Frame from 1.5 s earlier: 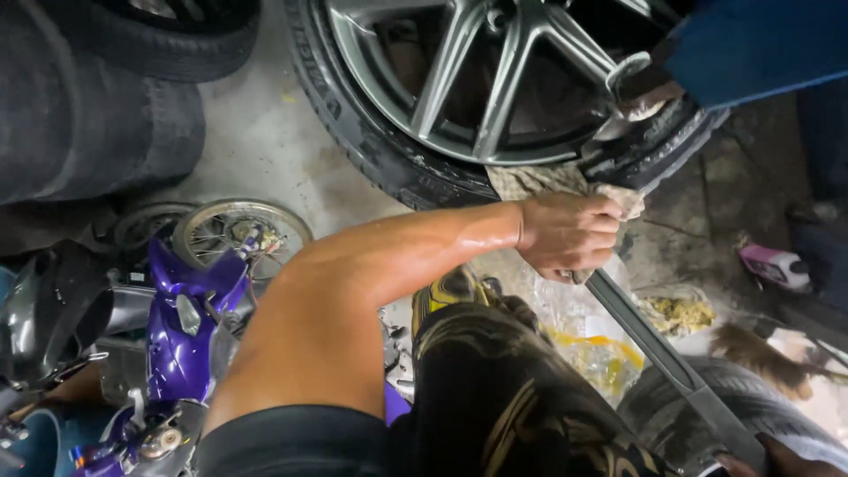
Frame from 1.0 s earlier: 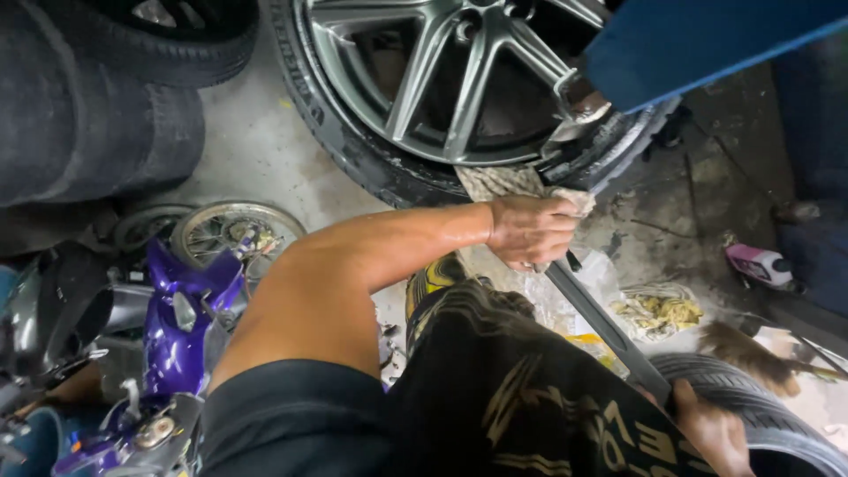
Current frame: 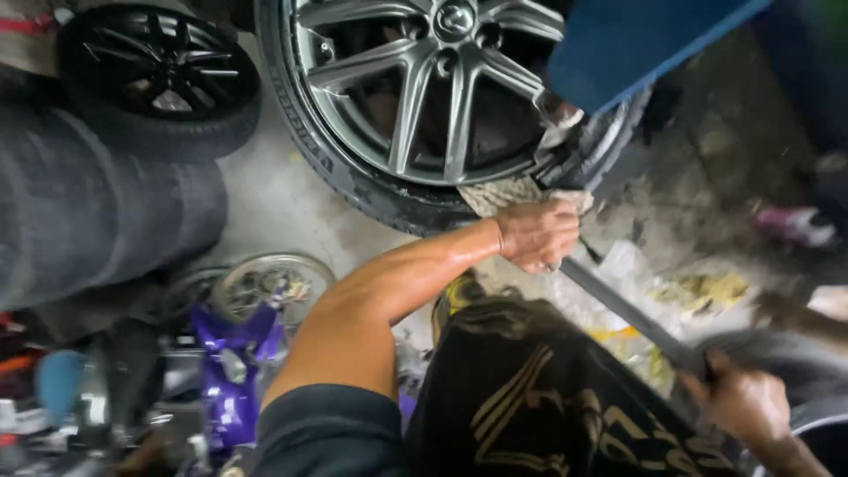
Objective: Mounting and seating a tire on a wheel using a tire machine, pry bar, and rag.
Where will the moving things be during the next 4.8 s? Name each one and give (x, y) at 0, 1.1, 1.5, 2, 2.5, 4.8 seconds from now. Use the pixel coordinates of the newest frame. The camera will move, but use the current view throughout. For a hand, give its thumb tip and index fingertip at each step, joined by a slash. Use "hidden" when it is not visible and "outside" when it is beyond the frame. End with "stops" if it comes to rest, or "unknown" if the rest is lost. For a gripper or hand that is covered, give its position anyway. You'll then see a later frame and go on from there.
long flat steel pry bar: (625, 313) (592, 313) (602, 308) (604, 309) (589, 309) hidden
dirty beige checked rag: (517, 196) (503, 220) (502, 214) (503, 212) (487, 223) (504, 156)
left hand: (547, 271)/(550, 247) (547, 265)/(549, 249) (544, 260)/(545, 250) (561, 268)/(564, 243) (548, 253)/(548, 236) (556, 231)/(572, 191)
right hand: (677, 371)/(710, 374) (675, 354)/(669, 338) (659, 352)/(659, 344) (656, 354)/(673, 338) (669, 349)/(668, 346) unknown

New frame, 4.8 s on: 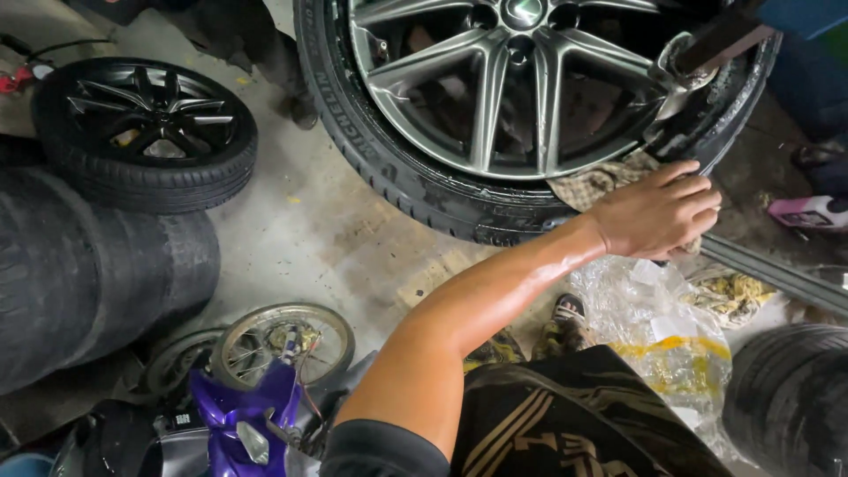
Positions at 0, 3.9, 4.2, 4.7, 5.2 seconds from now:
long flat steel pry bar: hidden (622, 50) (611, 47) (633, 34) outside
dirty beige checked rag: (612, 182) (654, 181) (646, 181) (658, 176) (742, 207)
left hand: (690, 255)/(703, 212) (665, 142)/(656, 182) (656, 122)/(662, 157) (673, 90)/(656, 160) (767, 75)/(762, 135)

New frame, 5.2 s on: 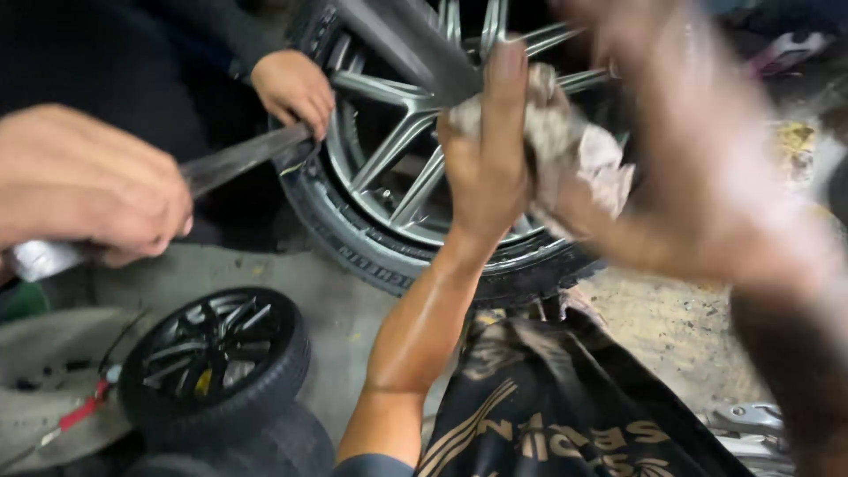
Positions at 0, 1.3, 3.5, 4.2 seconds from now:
long flat steel pry bar: (411, 46) (696, 422) (590, 152) hidden
dirty beige checked rag: (570, 152) (653, 282) (556, 57) hidden
Michelin tire on silver alloy wheel: (444, 117) (444, 117) (405, 187) (396, 89)
left hand: (507, 77)/(543, 104) (666, 359)/(656, 350) (626, 222)/(619, 200) (202, 173)/(188, 166)

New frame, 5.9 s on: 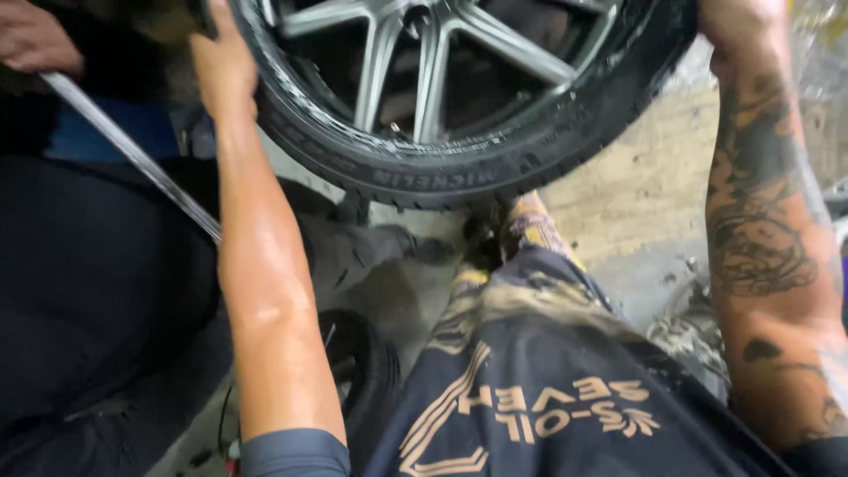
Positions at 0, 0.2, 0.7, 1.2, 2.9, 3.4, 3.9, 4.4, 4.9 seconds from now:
Michelin tire on silver alloy wheel: (431, 33) (439, 10) outside outside outside outside (442, 2) (478, 1) outside
left hand: outside/(200, 28) (236, 8)/(229, 47) (246, 24)/(224, 67) (260, 68)/(247, 114) unknown
right hand: outside outside outside outside (555, 133)/(587, 110) (554, 122)/(589, 97) (564, 103)/(585, 81) (578, 99)/(609, 85) (593, 77)/(608, 67)

